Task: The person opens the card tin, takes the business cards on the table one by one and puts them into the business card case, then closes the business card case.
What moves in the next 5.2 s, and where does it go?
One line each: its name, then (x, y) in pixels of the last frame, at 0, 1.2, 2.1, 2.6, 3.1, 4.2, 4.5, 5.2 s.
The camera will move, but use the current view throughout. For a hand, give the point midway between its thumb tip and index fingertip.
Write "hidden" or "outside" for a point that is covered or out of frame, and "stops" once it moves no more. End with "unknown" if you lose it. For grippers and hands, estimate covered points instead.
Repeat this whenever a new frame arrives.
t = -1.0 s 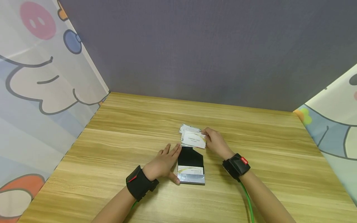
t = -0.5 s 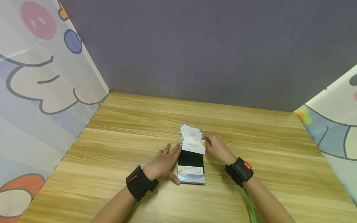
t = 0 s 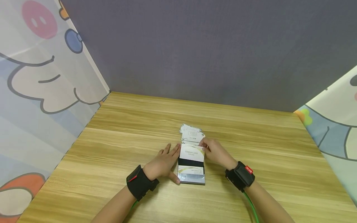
white business card with gold swoosh: (192, 152) (191, 165) (191, 169) stops
right hand: (202, 150) (198, 163) (197, 171) (197, 173) (197, 173) (203, 143) (204, 139) (201, 138)

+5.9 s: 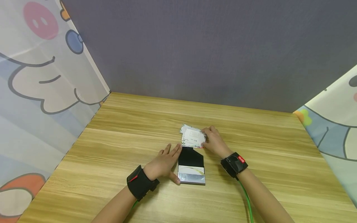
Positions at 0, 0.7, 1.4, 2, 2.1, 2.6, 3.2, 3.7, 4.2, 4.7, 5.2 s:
white business card with leafy border: (194, 136) (195, 138) (196, 145) (193, 154) (193, 155) (192, 161) (191, 165) (191, 169) stops
right hand: (202, 140) (205, 138) (206, 144) (202, 151) (202, 152) (201, 157) (200, 162) (201, 167) (200, 170) (199, 171) (198, 164)

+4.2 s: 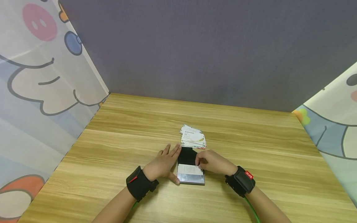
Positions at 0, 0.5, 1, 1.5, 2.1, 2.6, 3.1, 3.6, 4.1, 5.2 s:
white and gold business card with text lines: (193, 138) (193, 138) (193, 138) (193, 138) (193, 138) (193, 137) (194, 136) (193, 136) (193, 136) (194, 146)
right hand: (199, 170) (199, 171) (197, 164) (199, 153) (202, 141) (200, 139) (200, 140) (200, 140) (201, 137) (204, 143)

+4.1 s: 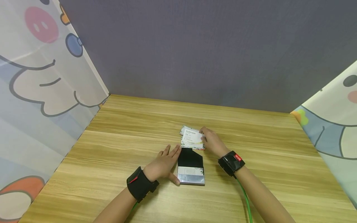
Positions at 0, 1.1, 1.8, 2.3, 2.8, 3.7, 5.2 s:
white and gold business card with text lines: (193, 137) (194, 146) (192, 156) (191, 159) (191, 162) (190, 169) (191, 171)
right hand: (201, 137) (203, 144) (200, 153) (200, 157) (200, 159) (198, 168) (197, 166)

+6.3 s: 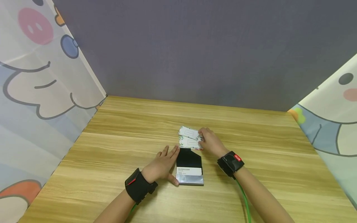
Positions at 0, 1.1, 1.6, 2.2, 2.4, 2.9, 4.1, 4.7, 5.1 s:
white business card with leafy border: (189, 133) (189, 132) (188, 132) (189, 131) (190, 131) (192, 134) (190, 152) (190, 160) (190, 165)
right hand: (199, 140) (195, 135) (195, 135) (196, 133) (197, 132) (201, 134) (200, 149) (199, 157) (198, 162)

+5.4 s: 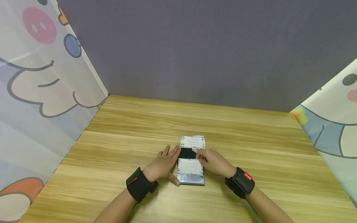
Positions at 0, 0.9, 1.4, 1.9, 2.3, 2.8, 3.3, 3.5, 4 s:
right hand: (199, 164) (198, 171) (198, 172) (199, 158) (202, 146) (202, 143) stops

